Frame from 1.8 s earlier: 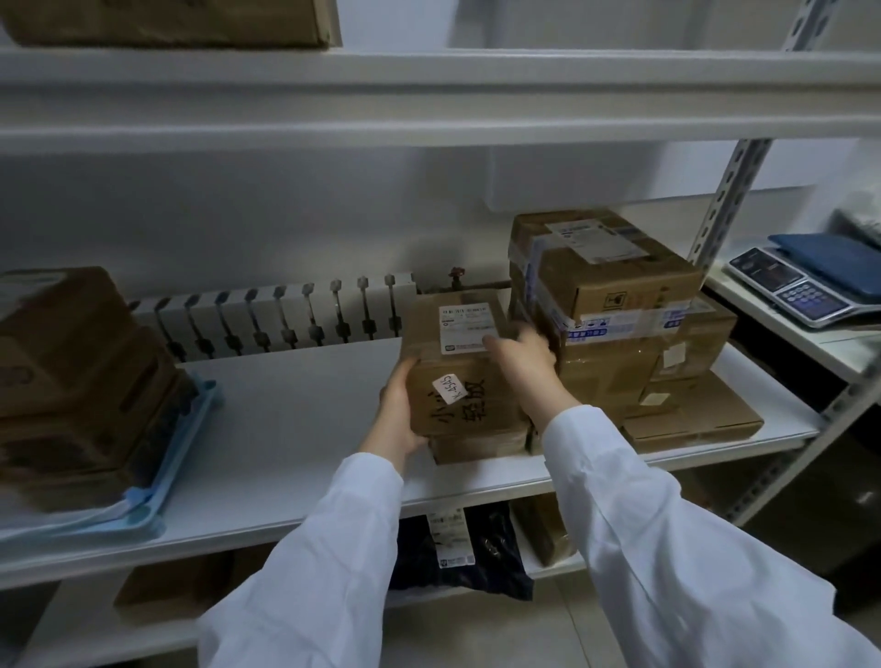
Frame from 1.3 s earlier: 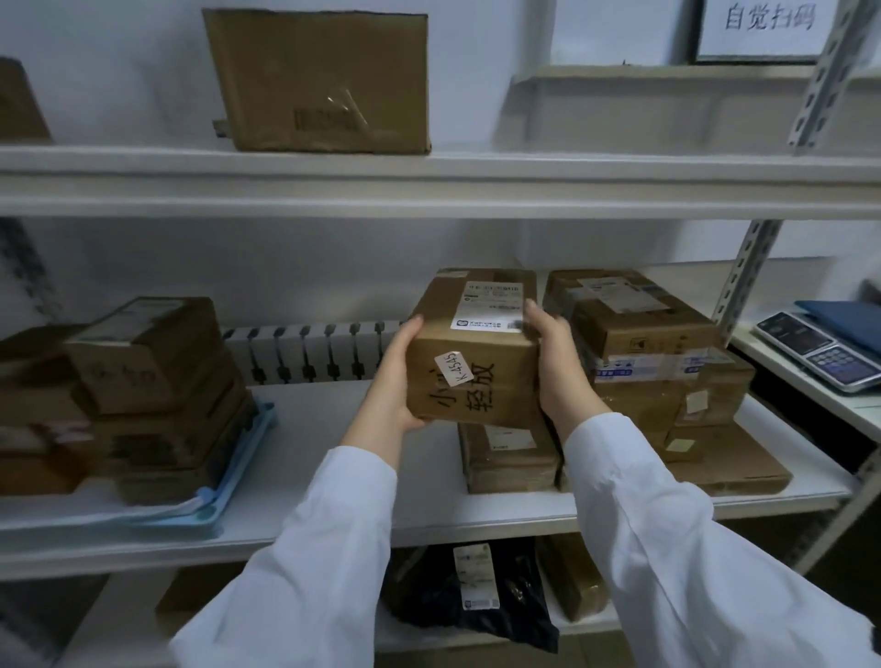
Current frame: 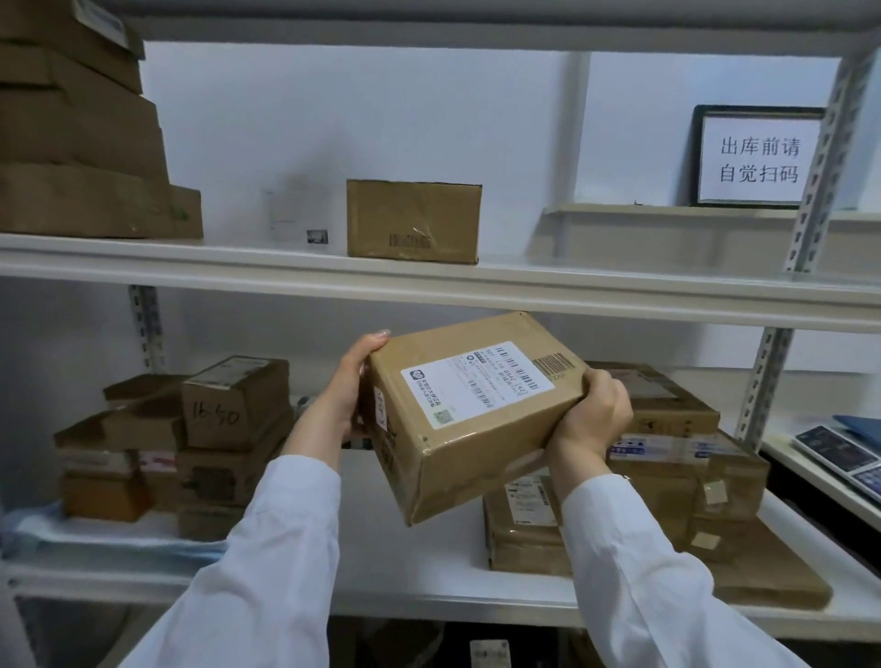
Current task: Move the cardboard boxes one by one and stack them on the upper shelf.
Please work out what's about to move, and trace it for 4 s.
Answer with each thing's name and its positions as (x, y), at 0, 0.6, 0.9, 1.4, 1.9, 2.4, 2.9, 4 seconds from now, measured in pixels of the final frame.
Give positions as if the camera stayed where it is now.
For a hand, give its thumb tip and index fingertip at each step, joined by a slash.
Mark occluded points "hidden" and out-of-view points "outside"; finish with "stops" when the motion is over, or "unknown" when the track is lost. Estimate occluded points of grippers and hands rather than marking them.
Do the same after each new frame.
cardboard box with Chinese characters and small sticker: (475, 410) (483, 302) (500, 246) (480, 136) (435, 120) (416, 126) (421, 134) (419, 138)
left hand: (393, 332)/(408, 372) (360, 252)/(404, 275) (360, 201)/(423, 222) (348, 84)/(408, 139) (391, 137)/(384, 119) (371, 118)/(364, 128) (352, 135)/(345, 135) (348, 155)/(346, 157)
right hand: (587, 374)/(580, 389) (624, 261)/(638, 237) (590, 218)/(655, 165) (494, 204)/(573, 117) (472, 131)/(498, 94) (449, 131)/(470, 107) (453, 149)/(476, 125) (457, 163)/(465, 164)

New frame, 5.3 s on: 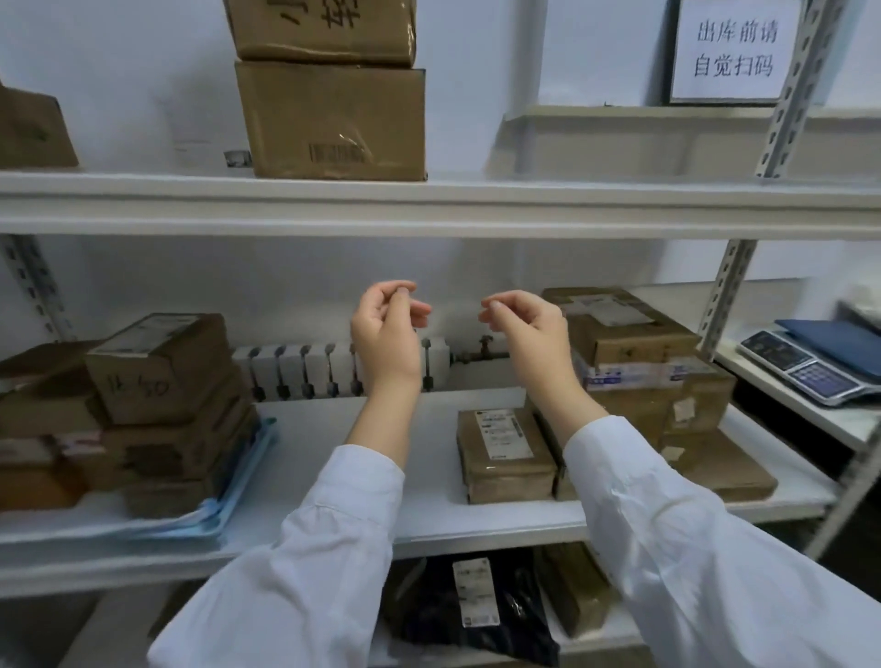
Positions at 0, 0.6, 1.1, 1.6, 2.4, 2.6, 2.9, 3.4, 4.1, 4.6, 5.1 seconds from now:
small flat cardboard box with white label: (504, 453) (508, 446) (498, 455) (471, 415) (450, 300) (446, 269) (418, 143) outside outside outside outside
left hand: (396, 294)/(415, 290) (465, 430)/(463, 433) (483, 433)/(464, 467) (433, 383)/(418, 397) (406, 267)/(362, 257) (407, 317)/(343, 166) (378, 198)/(289, 17) (362, 64)/outside outside outside outside
right hand: (493, 304)/(479, 304) (507, 433)/(530, 435) (518, 446)/(541, 452) (506, 365)/(538, 378) (528, 277)/(520, 291) (517, 266)/(492, 281) (539, 173)/(494, 215) outside outside outside outside

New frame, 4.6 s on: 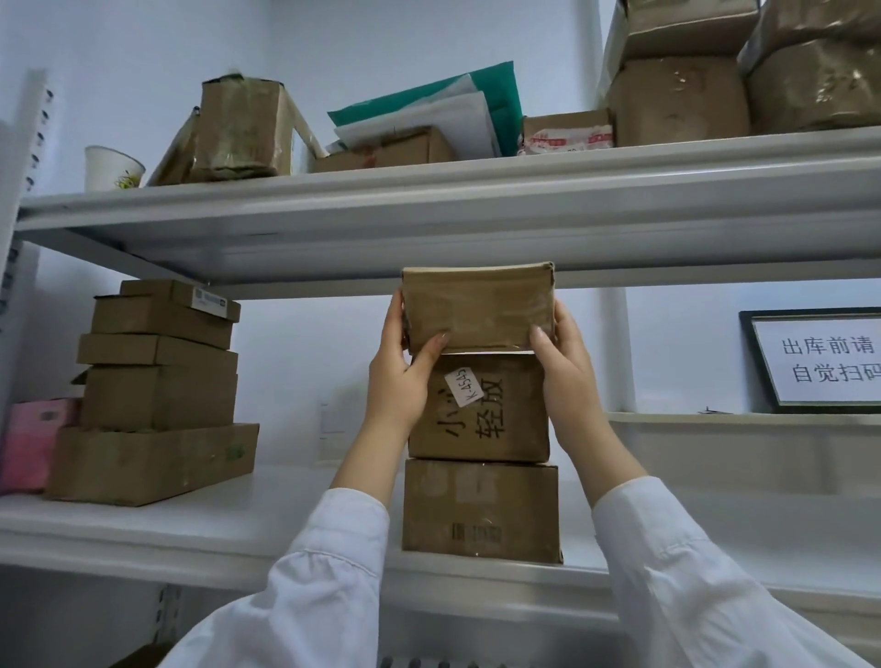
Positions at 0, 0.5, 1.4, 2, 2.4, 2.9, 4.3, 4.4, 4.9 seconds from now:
cardboard box with Chinese characters and small sticker: (479, 408) (479, 408) (478, 405) (465, 402) (464, 399) (446, 392) stops
small flat cardboard box with white label: (479, 307) (474, 314) (456, 314) stops
left hand: (444, 328)/(403, 283) (418, 335)/(402, 309) (426, 405)/(414, 416) (413, 408)/(393, 412) (413, 413)/(382, 410) (467, 479)/(447, 440) outside outside outside
right hand: (528, 323)/(527, 293) (514, 327)/(510, 320) (529, 437)/(537, 416) (521, 438)/(524, 415) (514, 438)/(531, 418) (563, 483)/(563, 455) outside outside outside

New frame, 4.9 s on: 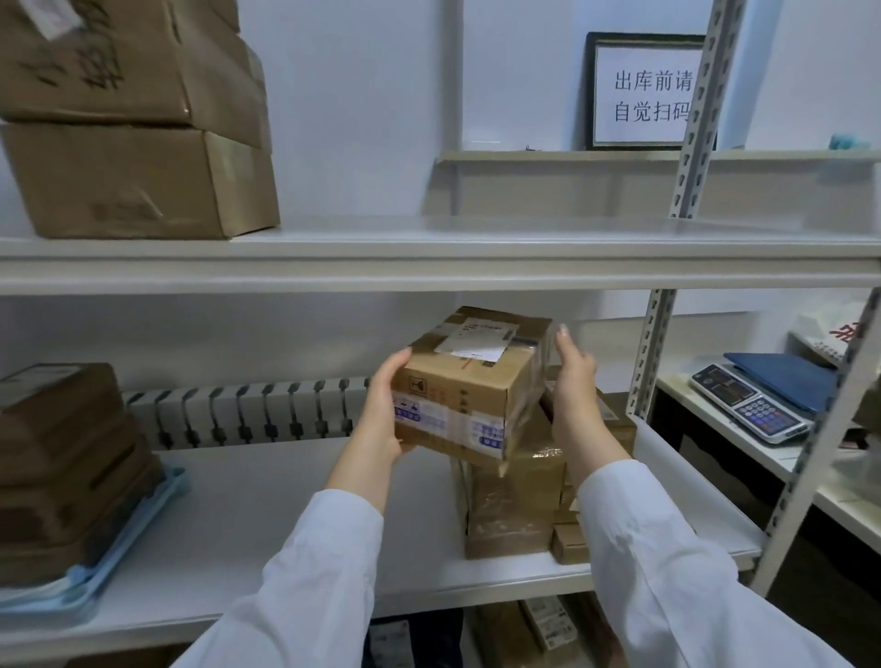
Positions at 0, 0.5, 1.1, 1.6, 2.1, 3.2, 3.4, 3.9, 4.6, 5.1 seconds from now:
cardboard box with blue and white tape: (472, 386) (408, 434) (359, 332) (319, 162) (311, 182) (303, 178) (309, 179) stops
plain brown cardboard box: (512, 482) (512, 482) (512, 482) (512, 482) (512, 482) (512, 482) (512, 482) (512, 482) (512, 482) (518, 435)
left hand: (418, 353)/(432, 378) (300, 353)/(337, 374) (203, 260)/(283, 270) (185, 142)/(237, 192) (265, 152)/(246, 178) (246, 221)/(184, 196) (253, 226)/(211, 208) (267, 232)/(222, 212) (422, 357)/(412, 339) (480, 435)/(456, 446)
right hand: (563, 327)/(564, 344) (549, 364)/(537, 374) (513, 248)/(530, 222) (360, 180)/(413, 134) (368, 203)/(390, 137) (364, 216)/(384, 172) (370, 216)/(379, 184) (373, 225)/(387, 191) (508, 369)/(501, 361) (524, 424)/(541, 418)

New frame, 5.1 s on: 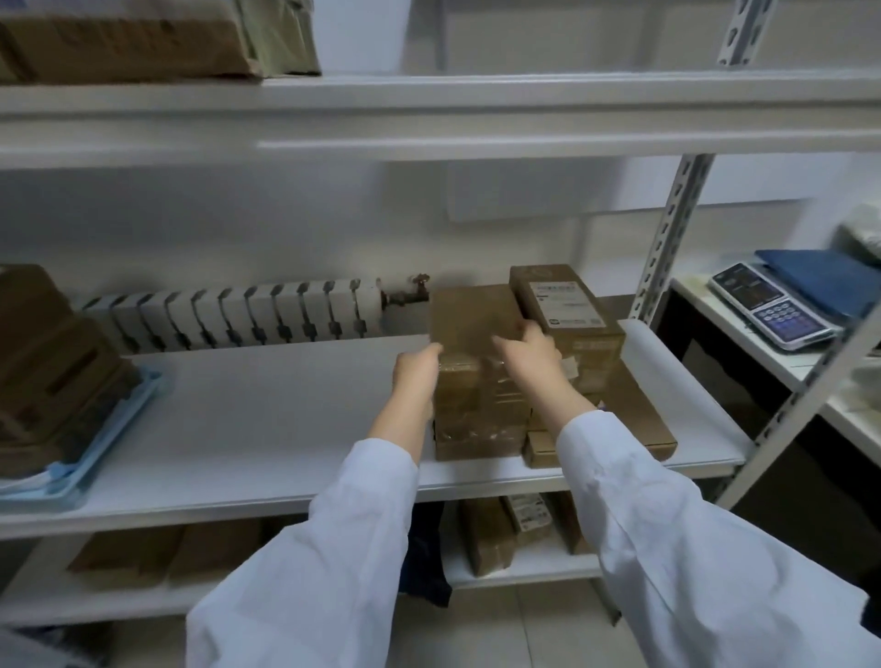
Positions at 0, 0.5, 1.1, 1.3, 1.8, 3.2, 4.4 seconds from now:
plain brown cardboard box: (478, 344) (461, 347) (341, 372) (185, 404) hidden hidden outside
left hand: (438, 343)/(416, 355) (431, 322)/(408, 337) (361, 325)/(332, 305) (300, 332)/(253, 284) outside unknown
right hand: (490, 332)/(515, 324) (484, 317)/(503, 310) (434, 251)/(458, 248) (370, 239)/(370, 255) (142, 38)/(105, 51) unknown

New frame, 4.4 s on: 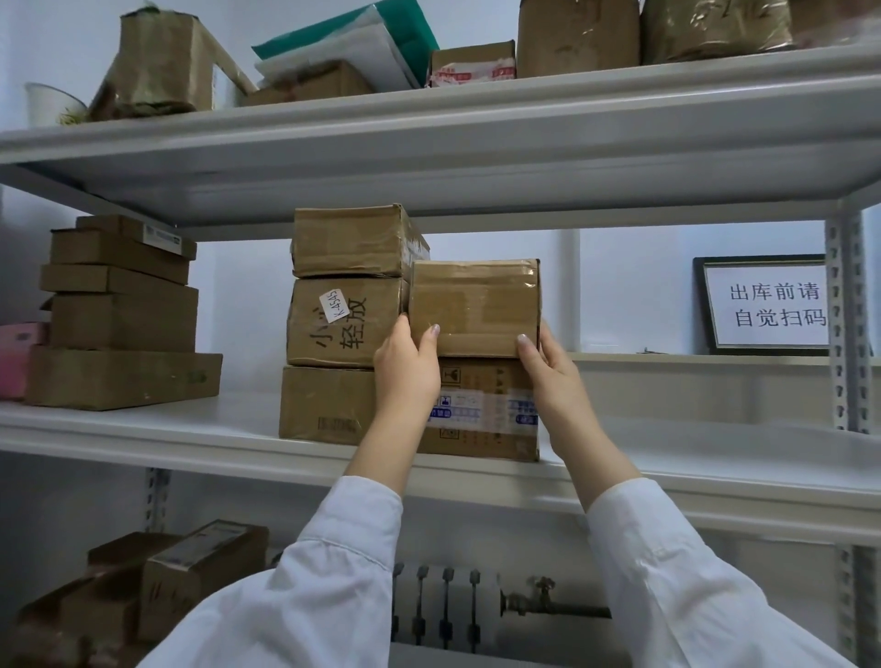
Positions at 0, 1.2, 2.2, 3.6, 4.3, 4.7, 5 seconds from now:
clear-taped cardboard box with white label: outside outside outside outside (518, 531) (572, 378) (587, 255)
left hand: (430, 320)/(400, 307) (537, 531)/(554, 527) outside (554, 638)/(500, 619) (438, 426)/(400, 417) (459, 312)/(414, 289) (438, 240)/(379, 211)
right hand: (513, 329)/(524, 311) (648, 555)/(635, 569) outside (618, 586)/(638, 611) (567, 410)/(556, 430) (603, 309)/(602, 340) (619, 235)/(581, 268)

